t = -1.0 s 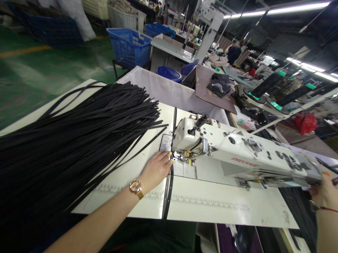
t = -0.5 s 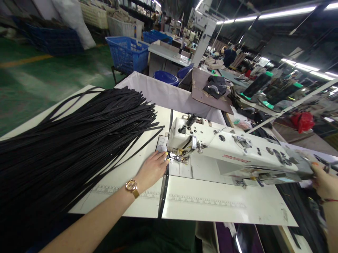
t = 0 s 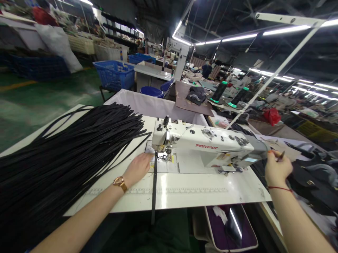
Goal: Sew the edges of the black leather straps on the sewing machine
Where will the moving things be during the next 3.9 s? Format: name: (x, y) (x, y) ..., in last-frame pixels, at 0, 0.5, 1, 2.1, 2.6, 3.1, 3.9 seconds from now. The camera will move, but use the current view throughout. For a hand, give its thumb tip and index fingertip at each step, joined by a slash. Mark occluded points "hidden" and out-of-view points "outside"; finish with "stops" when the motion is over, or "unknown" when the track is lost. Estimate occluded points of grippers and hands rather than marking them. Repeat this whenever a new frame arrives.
black leather strap: (155, 172) (155, 181) (155, 174) (156, 170) (156, 165) (156, 160) (157, 152)
metal thread snips: hidden (160, 238) (153, 226) (155, 213) (169, 195) stops
left hand: (149, 162)/(156, 156) (149, 171)/(158, 166) (150, 169)/(156, 164) (152, 165)/(157, 159) stops

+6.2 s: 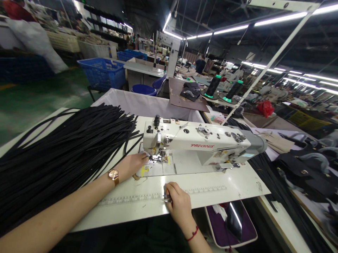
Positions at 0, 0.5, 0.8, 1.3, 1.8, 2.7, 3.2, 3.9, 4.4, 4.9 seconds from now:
black leather strap: (128, 137) (131, 147) (127, 162) (145, 201) (144, 229) (134, 208) (137, 204) (140, 196) (136, 208) (137, 207)
metal thread snips: (167, 198) (167, 199) (167, 199) (150, 220) outside (144, 214) (137, 214) (134, 213) (148, 207) (137, 220)
left hand: (143, 162)/(147, 162) (148, 167)/(151, 170) (150, 176)/(155, 176) outside outside (123, 221)/(126, 223) (126, 212)/(131, 219) (134, 213)/(131, 223) (132, 240)/(136, 225) (129, 227)/(132, 233)
right hand: (171, 197)/(164, 187) (172, 198)/(164, 188) (171, 197)/(165, 188) (140, 221)/(141, 206) outside (147, 217)/(145, 212) (140, 217)/(140, 211) (134, 217)/(137, 212) (149, 209)/(147, 204) (140, 225)/(138, 216)

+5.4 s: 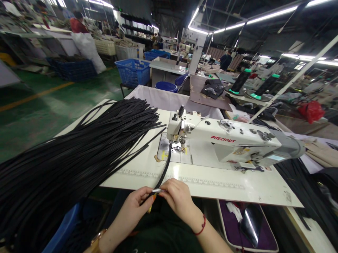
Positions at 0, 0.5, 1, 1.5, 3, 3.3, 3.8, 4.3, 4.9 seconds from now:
black leather strap: (161, 180) (150, 176) (153, 179) (154, 179) (157, 177) (158, 176) (158, 179) (158, 179) (160, 181)
metal thread snips: (157, 190) (166, 185) (162, 186) (161, 185) (159, 186) (158, 184) (155, 194) (173, 189) (158, 194)
left hand: (157, 196)/(157, 195) (142, 188)/(141, 193) (148, 190)/(150, 187) (151, 189)/(152, 185) (152, 190)/(157, 185) (153, 188)/(158, 184) (156, 191)/(159, 188) (155, 192)/(158, 187) (158, 195)/(161, 190)
right hand: (161, 192)/(160, 191) (167, 188)/(166, 184) (161, 190)/(161, 186) (161, 189)/(161, 185) (160, 190)/(160, 185) (160, 189)/(159, 184) (157, 197)/(157, 196) (173, 193)/(174, 188) (158, 197)/(159, 194)

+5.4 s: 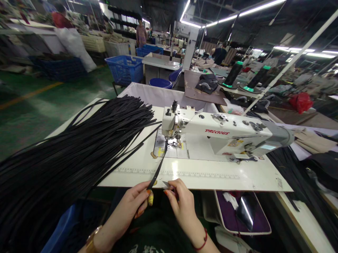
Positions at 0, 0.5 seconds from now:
metal thread snips: (168, 186) (159, 188)
right hand: (168, 191)/(167, 187) (161, 192)/(159, 188)

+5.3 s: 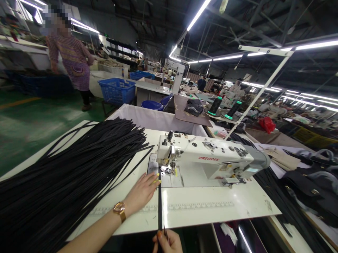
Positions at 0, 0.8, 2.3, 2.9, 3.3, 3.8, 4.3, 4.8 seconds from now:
black leather strap: (160, 200) (160, 203) (160, 203) (159, 201) (159, 201) (159, 189) (159, 176) (160, 169)
metal thread snips: (165, 233) (165, 233) (165, 233) (164, 234) (165, 233) (178, 223) (190, 204) (189, 205)
right hand: (159, 229)/(152, 241) (161, 229)/(152, 241) (158, 232)/(151, 239) (156, 232)/(150, 240) (157, 232)/(151, 240) (176, 217)/(171, 225) (189, 204)/(184, 198) (188, 203)/(183, 199)

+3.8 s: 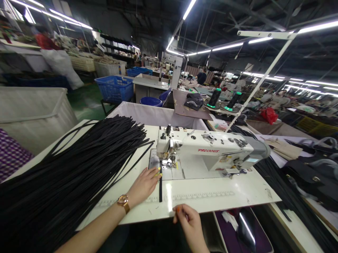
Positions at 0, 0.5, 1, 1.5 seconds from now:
black leather strap: (161, 181) (161, 169) (161, 163) (160, 161)
metal thread snips: (180, 212) (191, 194) (190, 195) (188, 196)
left hand: (155, 181)/(162, 176) (156, 181)/(163, 176) (157, 177)/(162, 171) (157, 175)/(163, 170)
right hand: (178, 206)/(173, 214) (190, 194)/(185, 189) stops

